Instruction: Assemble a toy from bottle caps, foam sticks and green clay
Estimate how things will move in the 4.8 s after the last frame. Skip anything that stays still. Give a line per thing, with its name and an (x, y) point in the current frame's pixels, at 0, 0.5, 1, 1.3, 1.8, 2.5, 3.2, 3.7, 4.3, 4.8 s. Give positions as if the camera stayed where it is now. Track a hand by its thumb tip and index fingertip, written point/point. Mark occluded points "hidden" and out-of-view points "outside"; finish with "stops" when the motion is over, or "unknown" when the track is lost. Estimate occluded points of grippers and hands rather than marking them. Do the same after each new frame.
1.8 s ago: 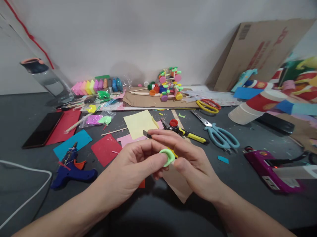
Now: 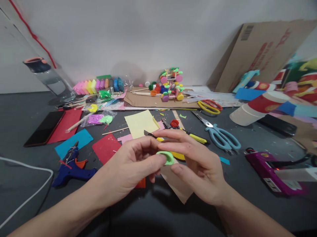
left hand: (171, 154)/(171, 156) (172, 153)/(174, 154) (171, 153)/(181, 159) (169, 155)/(181, 160) (169, 158)/(177, 165) (170, 161)/(178, 163) (172, 158)/(179, 162) (172, 152)/(176, 157) (179, 151)/(181, 159) (178, 158)/(180, 163)
right hand: (169, 166)/(155, 148) (170, 172)/(157, 144) (172, 174)/(159, 146) (174, 176)/(160, 150) (178, 177)/(162, 153) (180, 173)/(163, 155) (181, 171)/(164, 152) (174, 179)/(161, 147) (180, 183)/(163, 149) (173, 181)/(162, 151)

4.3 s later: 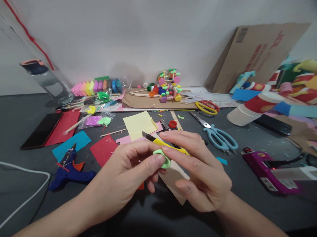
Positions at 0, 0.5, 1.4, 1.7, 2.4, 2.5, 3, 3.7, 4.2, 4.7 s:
green clay disc: (162, 157) (162, 157) (161, 157) (161, 158) (162, 160) (162, 160) (165, 165) (165, 166) (163, 161) (162, 159)
left hand: (175, 153)/(177, 161) (174, 159)/(176, 165) (172, 158)/(177, 162) (173, 156)/(177, 163) (174, 159)/(180, 161) (174, 160)/(180, 161) (171, 163)/(173, 180) (170, 167)/(178, 183) (171, 156)/(175, 169) (171, 159)/(171, 160)
right hand: (176, 184)/(159, 150) (169, 183)/(159, 152) (172, 187)/(157, 150) (170, 186)/(156, 150) (168, 185)/(155, 150) (169, 185)/(156, 149) (171, 189)/(156, 154) (162, 190)/(155, 155) (161, 177)/(155, 150) (164, 178)/(156, 149)

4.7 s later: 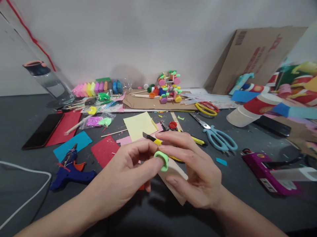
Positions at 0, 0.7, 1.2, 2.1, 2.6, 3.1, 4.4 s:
green clay disc: (162, 159) (162, 158) (161, 159) (163, 157) (167, 154) (163, 158) (160, 153)
left hand: (172, 159)/(171, 160) (173, 154)/(175, 161) (172, 160)/(175, 161) (169, 149)/(170, 153) (168, 142)/(171, 151) (173, 151)/(170, 155) (166, 149)/(163, 155)
right hand: (164, 177)/(157, 150) (169, 176)/(158, 150) (167, 183)/(157, 149) (157, 174)/(156, 143) (161, 159)/(159, 144) (157, 170)/(154, 145) (150, 178)/(156, 136)

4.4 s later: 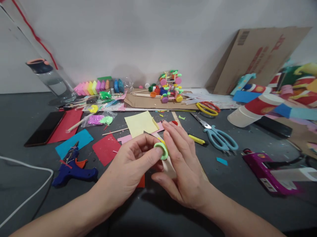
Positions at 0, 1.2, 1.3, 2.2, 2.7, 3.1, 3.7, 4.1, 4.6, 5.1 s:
green clay disc: (162, 150) (156, 148) (155, 147) (165, 154) (166, 157) (153, 145) (130, 187) (129, 185) (133, 182) (132, 181)
bottle-cap toy bike with pink sticks and green seat: (142, 182) (142, 182) (142, 182) (142, 182) (142, 182) (142, 182) (142, 182) (142, 182) (130, 162) (128, 161)
left hand: (167, 146)/(165, 153) (165, 143)/(165, 149) (166, 143)/(164, 150) (170, 148)/(169, 153) (171, 154)/(172, 157) (160, 142)/(160, 147) (130, 186)/(132, 189) (130, 183)/(129, 187) (135, 180)/(132, 175) (135, 179)/(128, 177)
right hand: (151, 175)/(158, 134) (158, 169)/(156, 140) (156, 167)/(155, 140) (163, 158)/(158, 144) (162, 164)/(158, 147) (170, 156)/(165, 138) (144, 172)/(145, 170) (146, 175)/(145, 170) (141, 170)/(142, 174) (144, 175)/(148, 178)

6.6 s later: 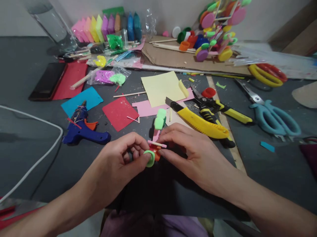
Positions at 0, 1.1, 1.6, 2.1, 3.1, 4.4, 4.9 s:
green clay disc: (150, 158) (154, 155) (154, 157) (155, 156) (155, 158) (157, 159) (155, 157)
left hand: (152, 151)/(146, 152) (155, 151)/(149, 149) (155, 152)/(149, 150) (156, 151)/(148, 152) (150, 151)/(149, 150) (152, 151)/(154, 151) (152, 150)/(157, 150)

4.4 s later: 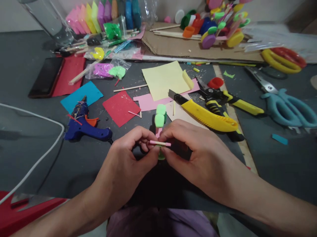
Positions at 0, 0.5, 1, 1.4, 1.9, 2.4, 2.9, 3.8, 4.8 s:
left hand: (156, 146)/(158, 146) (155, 145)/(160, 145) (152, 164)/(155, 145) (158, 155)/(155, 146) (158, 154)/(157, 150) (164, 156)/(158, 152) (160, 153)/(158, 152) (163, 151)/(159, 150) (169, 154)/(158, 151)
right hand: (165, 144)/(160, 147) (164, 142)/(160, 144) (164, 142)/(162, 144) (163, 144)/(161, 148) (163, 145)/(161, 147) (165, 144)/(162, 149) (164, 142)/(162, 147) (166, 140)/(166, 147) (164, 144)/(163, 146)

